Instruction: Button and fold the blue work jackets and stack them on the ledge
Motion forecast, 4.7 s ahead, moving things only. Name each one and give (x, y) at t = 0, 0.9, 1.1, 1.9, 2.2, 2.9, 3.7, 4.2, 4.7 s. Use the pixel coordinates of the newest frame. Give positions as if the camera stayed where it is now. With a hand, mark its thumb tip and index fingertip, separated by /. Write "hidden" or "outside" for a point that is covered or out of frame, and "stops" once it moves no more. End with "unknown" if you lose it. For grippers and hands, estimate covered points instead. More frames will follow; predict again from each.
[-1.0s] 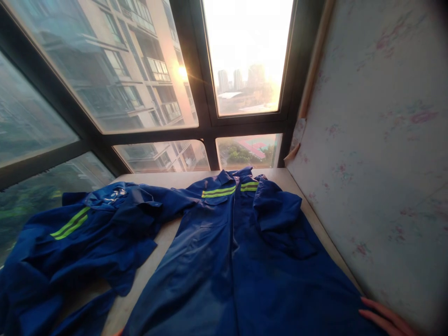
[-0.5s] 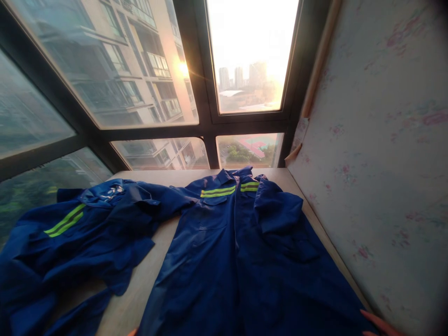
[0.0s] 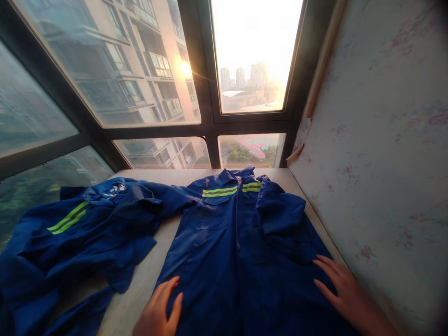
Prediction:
blue work jacket with reflective stripes: (245, 254) (245, 254) (245, 254) (245, 234) (245, 234) (245, 242) stops
left hand: (178, 296)/(179, 280) (234, 234)/(234, 221) (226, 217)/(227, 208) (236, 200)/(239, 192) (246, 196)/(240, 188) (237, 219)/(236, 206) (184, 276)/(184, 255) (191, 275)/(193, 254) (155, 223)/(147, 211)
right hand: (318, 281)/(313, 263) (284, 246)/(286, 232) (289, 250)/(291, 234) (292, 252)/(294, 236) (292, 252)/(293, 235) (304, 245)/(301, 238) (300, 244)/(300, 233) (301, 233)/(301, 222) (251, 234)/(246, 226)

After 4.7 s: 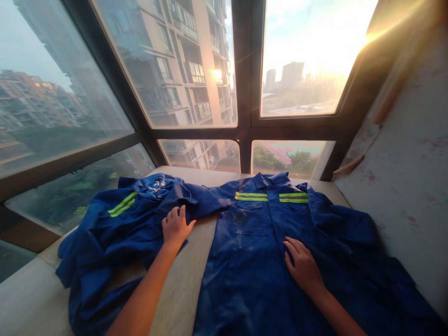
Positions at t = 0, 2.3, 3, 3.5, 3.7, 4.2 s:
blue work jacket with reflective stripes: (279, 252) (286, 267) (287, 261) (283, 258) (285, 258) (284, 271)
left hand: (189, 219)/(183, 206) outside (225, 209)/(221, 211) (225, 209)/(224, 205) (222, 208)/(220, 205) (211, 249)/(210, 241)
right hand: (287, 252)/(282, 242) (288, 250)/(281, 242) (271, 226)/(267, 220) (253, 186)/(256, 183) (257, 183)/(257, 182) (264, 255)/(259, 247)

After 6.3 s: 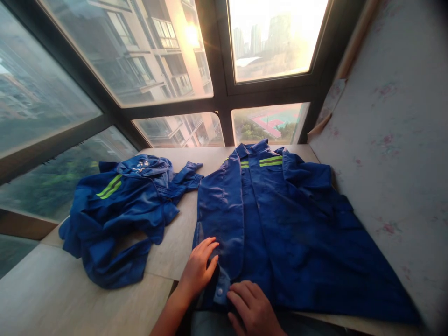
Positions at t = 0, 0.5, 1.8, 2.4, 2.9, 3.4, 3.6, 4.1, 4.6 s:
blue work jacket with reflective stripes: (262, 222) (256, 213) (256, 213) (256, 213) (256, 213) (256, 213) (253, 219) (258, 223) (255, 219)
left hand: (216, 255)/(220, 244) (214, 265)/(220, 251) (192, 196)/(196, 187) (196, 176)/(194, 170) (230, 216)/(228, 203) (226, 218)/(225, 205) (226, 218)/(225, 204) (248, 217)/(253, 212) (262, 242)/(258, 229)
right hand: (232, 313)/(228, 298) (218, 312)/(218, 295) (268, 238)/(262, 225) (269, 242)/(262, 225) (252, 242)/(250, 226) (301, 219)/(298, 208) (313, 208)/(309, 205) (306, 189)/(294, 190) (281, 231)/(276, 241)

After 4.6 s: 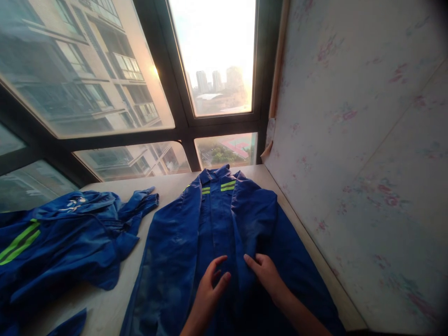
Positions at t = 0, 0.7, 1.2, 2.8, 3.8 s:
blue work jacket with reflective stripes: (218, 246) (220, 250) (221, 250) hidden (216, 233)
left hand: (229, 271)/(226, 258) (234, 272)/(244, 270) (239, 268)/(241, 264) (212, 222)/(211, 210) (210, 221)/(211, 209)
right hand: (245, 254)/(244, 266) (267, 268)/(267, 257) (269, 261)/(263, 252) unknown

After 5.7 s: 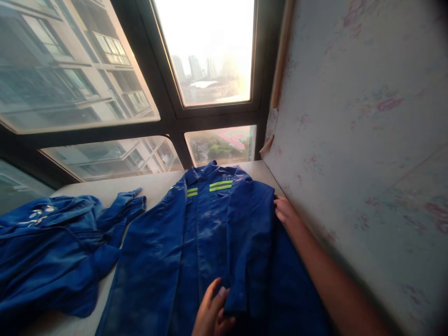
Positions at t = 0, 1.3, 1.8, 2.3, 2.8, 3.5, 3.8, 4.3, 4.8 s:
left hand: (226, 286)/(220, 279) (288, 328)/(276, 308) (274, 334)/(278, 332) outside/(284, 301) outside/(275, 299) (228, 209)/(223, 198) (222, 212)/(217, 201) (221, 216)/(215, 205) (221, 216)/(215, 204)

